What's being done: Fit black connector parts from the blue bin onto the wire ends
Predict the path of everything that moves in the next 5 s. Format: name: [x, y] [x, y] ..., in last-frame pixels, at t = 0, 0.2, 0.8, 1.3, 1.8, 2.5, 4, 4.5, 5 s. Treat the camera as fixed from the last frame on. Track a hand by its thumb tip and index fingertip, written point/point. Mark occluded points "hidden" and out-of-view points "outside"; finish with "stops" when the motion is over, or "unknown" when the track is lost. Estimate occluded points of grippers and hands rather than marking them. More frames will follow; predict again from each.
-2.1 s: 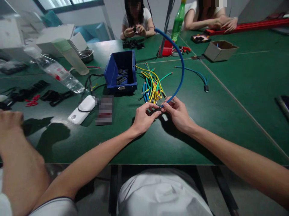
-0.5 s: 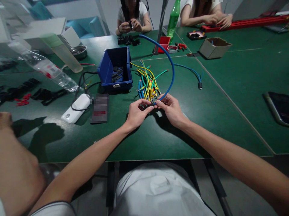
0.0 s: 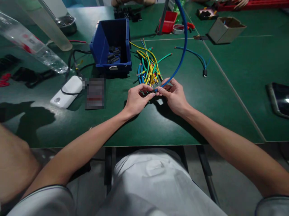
blue wire: [186, 30] [193, 26] [199, 27] [205, 30] [203, 39] [194, 51] [205, 56] [209, 59] [206, 58]
left hand: [155, 96]/[152, 93] [155, 96]/[152, 94] [153, 97]/[155, 96] [152, 97]/[154, 93] [153, 95]/[153, 93] [152, 93]/[150, 91] [152, 93]/[150, 87] stops
right hand: [156, 90]/[162, 86] [157, 90]/[163, 87] [159, 89]/[165, 85] [159, 88]/[165, 84] [157, 89]/[163, 85] [157, 89]/[161, 86] [169, 78]/[171, 81] stops

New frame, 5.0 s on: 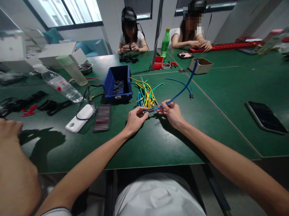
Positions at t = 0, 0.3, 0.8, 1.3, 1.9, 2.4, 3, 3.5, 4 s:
blue wire: [184, 89] [186, 90] [185, 93] [187, 93] [186, 94] [185, 95] [185, 96] [183, 90] [179, 88]
right hand: [162, 103]/[164, 104] [161, 103]/[164, 104] [162, 103]/[164, 104] [162, 103]/[164, 104] [162, 103]/[164, 104] [162, 103]/[164, 104] [162, 103]/[163, 104] [162, 103]/[163, 102] [156, 110]/[165, 96]

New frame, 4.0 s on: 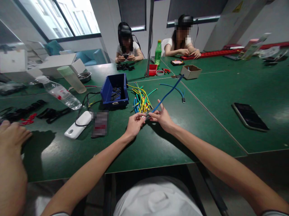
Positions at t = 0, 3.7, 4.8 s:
blue wire: [169, 93] [172, 87] [173, 87]
black connector sleeve: [147, 117] hidden [181, 101]
left hand: [147, 118]/[147, 116] [117, 96]/[116, 94] [119, 99]/[120, 96]
right hand: [150, 113]/[158, 100] [180, 97]/[183, 95] [149, 97]/[149, 98]

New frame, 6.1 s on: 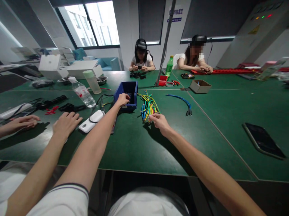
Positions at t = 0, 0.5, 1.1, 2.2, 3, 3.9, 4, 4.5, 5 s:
yellow-green wire: [149, 106] [150, 104] [153, 104] [154, 108] [162, 104] [169, 101] [171, 102] [173, 105] [172, 105]
black connector sleeve: hidden [127, 97] hidden hidden hidden [142, 119] stops
left hand: [128, 101]/[130, 99] [128, 98]/[130, 98] [142, 120]/[146, 118] [142, 121]/[145, 119] [143, 121]/[146, 118] [143, 121]/[145, 117] [142, 121]/[145, 118] [142, 120]/[143, 120] [142, 119]/[143, 118]
right hand: [148, 116]/[149, 119] [150, 117]/[151, 114] [153, 112]/[156, 114] [154, 124]/[156, 121] [157, 118]/[162, 118] [157, 116]/[161, 115] [158, 116]/[161, 115] [161, 115]/[163, 115] [160, 115]/[163, 115]

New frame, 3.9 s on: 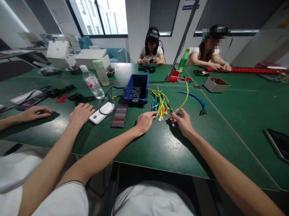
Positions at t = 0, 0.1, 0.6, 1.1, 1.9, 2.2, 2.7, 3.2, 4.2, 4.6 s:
yellow-green wire: [186, 98] [188, 99] [191, 103] [189, 102] [193, 103] [192, 102] [195, 103] [196, 105] [194, 108] [194, 108]
right hand: [171, 113]/[175, 113] [172, 113]/[175, 113] [176, 113]/[178, 113] [175, 112]/[177, 113] [176, 112]/[178, 111] [174, 113]/[175, 112] [174, 113]/[175, 112] [170, 115]/[170, 115] stops

